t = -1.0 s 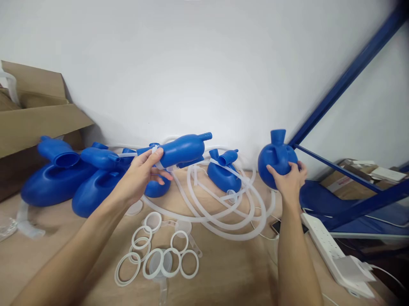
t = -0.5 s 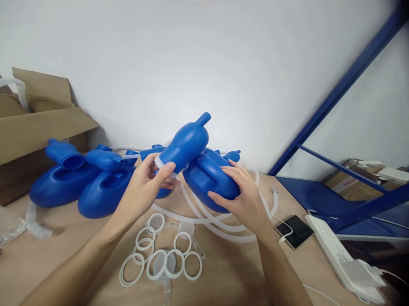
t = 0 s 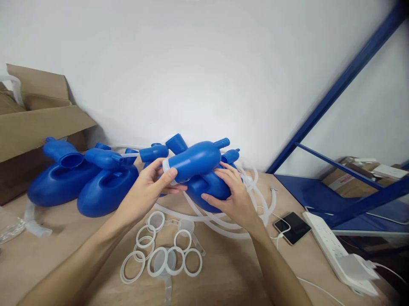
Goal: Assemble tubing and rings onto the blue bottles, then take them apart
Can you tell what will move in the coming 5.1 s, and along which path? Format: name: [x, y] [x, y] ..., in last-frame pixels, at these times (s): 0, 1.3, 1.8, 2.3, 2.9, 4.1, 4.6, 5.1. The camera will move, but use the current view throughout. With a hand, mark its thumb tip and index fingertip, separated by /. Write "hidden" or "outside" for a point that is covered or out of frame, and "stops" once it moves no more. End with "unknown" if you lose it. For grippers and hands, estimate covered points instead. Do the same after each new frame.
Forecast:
blue urinal bottle: [206, 189] [267, 182] [269, 184] stops
blue funnel attachment with cap: [195, 161] [277, 165] stops
blue urinal bottle with funnel: [106, 185] [110, 185] [118, 183] [145, 179] [138, 176] [147, 174] stops
blue urinal bottle with funnel: [155, 158] [155, 158] [166, 169] [182, 167] [181, 170] stops
blue urinal bottle: [59, 184] [59, 184] [59, 184] [59, 184] [59, 184] [79, 179] [59, 194] [154, 228]
blue funnel attachment: [62, 152] [62, 152] [62, 152] [62, 152] [62, 152] [69, 153] [79, 148] [172, 186]
translucent corrugated tubing: [235, 235] [235, 235] [235, 235] [235, 235] [225, 262] [232, 238] [241, 238] [259, 263]
left hand: [183, 165]/[181, 163] [116, 178]/[107, 174] [125, 178]/[119, 172] [151, 175]/[137, 175] [150, 167]/[136, 172] [78, 164]/[59, 170] [65, 163]/[51, 160] [155, 190]/[160, 187]
right hand: [203, 192]/[209, 174] [268, 175]/[276, 178] [270, 174]/[279, 176] [283, 169]/[285, 169] [211, 223]/[204, 199] [230, 188]/[226, 175] [220, 193]/[217, 184] [241, 214]/[218, 184]

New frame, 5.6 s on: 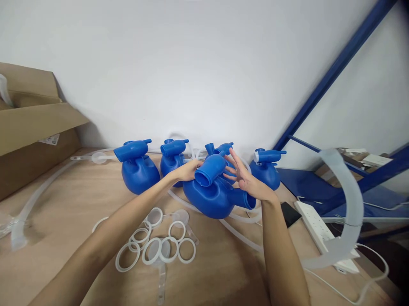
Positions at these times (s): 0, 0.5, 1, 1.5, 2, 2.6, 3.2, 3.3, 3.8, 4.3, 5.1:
blue urinal bottle: [210, 196] [204, 202] [195, 203] [187, 203] [187, 203] [188, 203] [165, 218] [160, 224] [151, 195] [135, 186] [136, 185]
blue funnel attachment: [211, 170] [203, 174] [198, 172] [195, 175] [195, 175] [199, 176] [181, 189] [178, 192] [164, 165] [145, 150] [142, 148]
white plastic ring: [154, 217] [154, 217] [156, 218] [159, 199] [180, 174] [185, 176] [170, 196] [167, 200] [154, 174] [139, 157] [137, 154]
white plastic ring: [177, 230] [177, 230] [177, 230] [177, 230] [177, 230] [177, 230] [177, 230] [177, 230] [177, 230] [177, 230] [177, 215]
translucent corrugated tubing: [256, 246] [226, 227] stops
left hand: [207, 177]/[206, 177] [197, 181]/[202, 170] [153, 224]/[160, 216] [156, 206]/[167, 201] [183, 181]/[185, 164] [187, 188]/[188, 169] [172, 222]/[181, 187] [170, 228]/[178, 193] [166, 189]/[170, 169] [155, 163]/[149, 157] [151, 161]/[148, 158]
right hand: [236, 182]/[228, 148] [204, 184]/[203, 164] [196, 180]/[204, 162] [194, 185]/[200, 164] [194, 185]/[197, 165] [195, 187]/[198, 167] [185, 208]/[184, 174] [184, 211]/[182, 175] [214, 174]/[207, 176] [177, 246]/[179, 242] [178, 229]/[179, 224]

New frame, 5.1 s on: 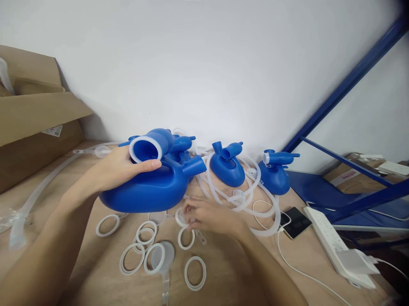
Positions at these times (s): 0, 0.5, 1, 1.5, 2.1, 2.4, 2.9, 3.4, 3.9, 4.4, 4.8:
blue urinal bottle: [146, 189] [146, 192] [180, 194] [185, 194] [187, 193] [162, 200] [123, 194] [179, 207] [207, 207] [188, 206] [188, 206]
blue funnel attachment: [152, 145] [155, 152] [166, 164] [175, 164] [175, 163] [166, 159] [137, 148] [189, 169] [203, 179] [199, 201] [185, 171]
white plastic ring: [145, 151] [144, 158] [150, 186] [163, 181] [164, 179] [155, 172] [126, 155] [186, 180] [198, 191] [194, 216] [197, 172]
white plastic ring: [183, 217] [216, 173] [227, 181] [228, 177] [226, 176] [216, 174] [191, 164] [228, 178] hidden hidden hidden
translucent cap with strap: [190, 216] [190, 216] [190, 216] [190, 216] [190, 216] [190, 216] [188, 215] [234, 177] [220, 170] stops
left hand: [161, 160]/[155, 156] [161, 171]/[158, 158] [167, 201]/[168, 161] [174, 191]/[175, 157] [176, 191]/[175, 157] [169, 181]/[164, 164] [140, 166]/[139, 155] [198, 190]/[185, 149] [207, 209]/[200, 159] [194, 204]/[202, 190] [194, 180]/[186, 158]
right hand: [184, 233]/[186, 227] [213, 181]/[216, 162] [202, 192]/[212, 164] [209, 180]/[215, 157] [211, 176]/[213, 162] [207, 176]/[220, 151] [185, 229]/[183, 212] [226, 184]/[225, 158] [213, 171]/[215, 160] [213, 168]/[215, 156] [213, 179]/[214, 154]

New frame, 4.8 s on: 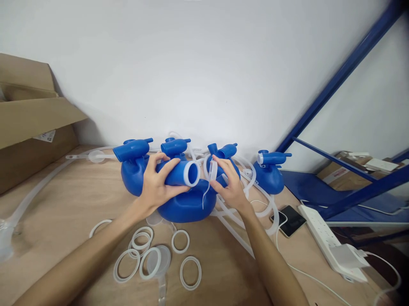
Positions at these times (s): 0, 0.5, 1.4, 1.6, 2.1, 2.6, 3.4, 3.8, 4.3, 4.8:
blue funnel attachment: [179, 173] [187, 186] [184, 181] [182, 184] [175, 167] [179, 178] [159, 148] [162, 149] [165, 151] [173, 157]
white plastic ring: [192, 173] [201, 186] [211, 175] [209, 179] [200, 157] [190, 147] [177, 133] [180, 134] [183, 135] [190, 141]
translucent cap with strap: [212, 169] [203, 185] [206, 174] [202, 178] [197, 156] [188, 144] [178, 131] [180, 133] [182, 133] [189, 140]
left hand: [189, 181]/[180, 160] [196, 194]/[189, 174] [174, 194]/[187, 163] [177, 196]/[188, 166] [177, 185]/[177, 150] [181, 191]/[185, 160] [170, 162]/[157, 138] [172, 166]/[160, 139] [175, 166]/[161, 139] [176, 171]/[168, 142]
right hand: [207, 180]/[208, 156] [194, 201]/[195, 164] [188, 180]/[199, 167] [180, 190]/[195, 159] [188, 169]/[197, 133] [203, 154]/[187, 149] [192, 160]/[186, 158] [201, 155]/[195, 155] [188, 159]/[190, 156] [192, 154]/[198, 151]

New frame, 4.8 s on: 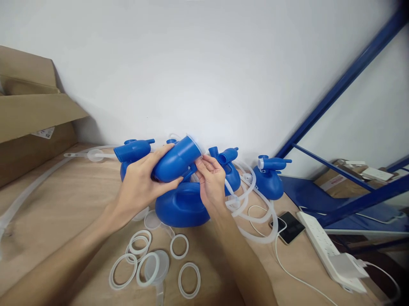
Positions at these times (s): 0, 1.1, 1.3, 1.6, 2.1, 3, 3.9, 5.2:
blue funnel attachment: [177, 160] [170, 159] [171, 160] [166, 152] [168, 153] [175, 165] [176, 169] [181, 169]
white plastic ring: [195, 144] [194, 147] [194, 147] [187, 138] [186, 138] [180, 146] [179, 152] [184, 152]
translucent cap with strap: [197, 144] [197, 146] [197, 147] [190, 137] [188, 137] [180, 144] [180, 150] [185, 150]
translucent corrugated tubing: [242, 204] [242, 204] [242, 204] [242, 204] [242, 204] [236, 246] [238, 248] [237, 238]
left hand: [179, 175]/[172, 144] [175, 174]/[170, 141] [173, 174]/[169, 144] [174, 169]/[162, 135] [180, 169]/[162, 138] [183, 168]/[173, 155] [179, 171]/[175, 164] [185, 172]/[180, 165]
right hand: [196, 158]/[201, 155] [193, 164]/[195, 160] [187, 168]/[191, 158] [192, 162]/[193, 155] [195, 159]/[190, 158] [233, 204]/[232, 196] [223, 193]/[222, 176] [208, 193]/[210, 179]

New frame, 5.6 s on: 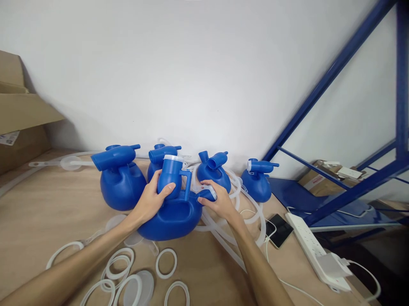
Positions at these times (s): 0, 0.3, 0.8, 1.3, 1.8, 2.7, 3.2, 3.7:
right hand: [198, 196]/[201, 183] [202, 192]/[202, 179] [199, 192]/[200, 186] [200, 191]/[194, 192] [194, 198]/[197, 198] [199, 194]/[201, 198] stops

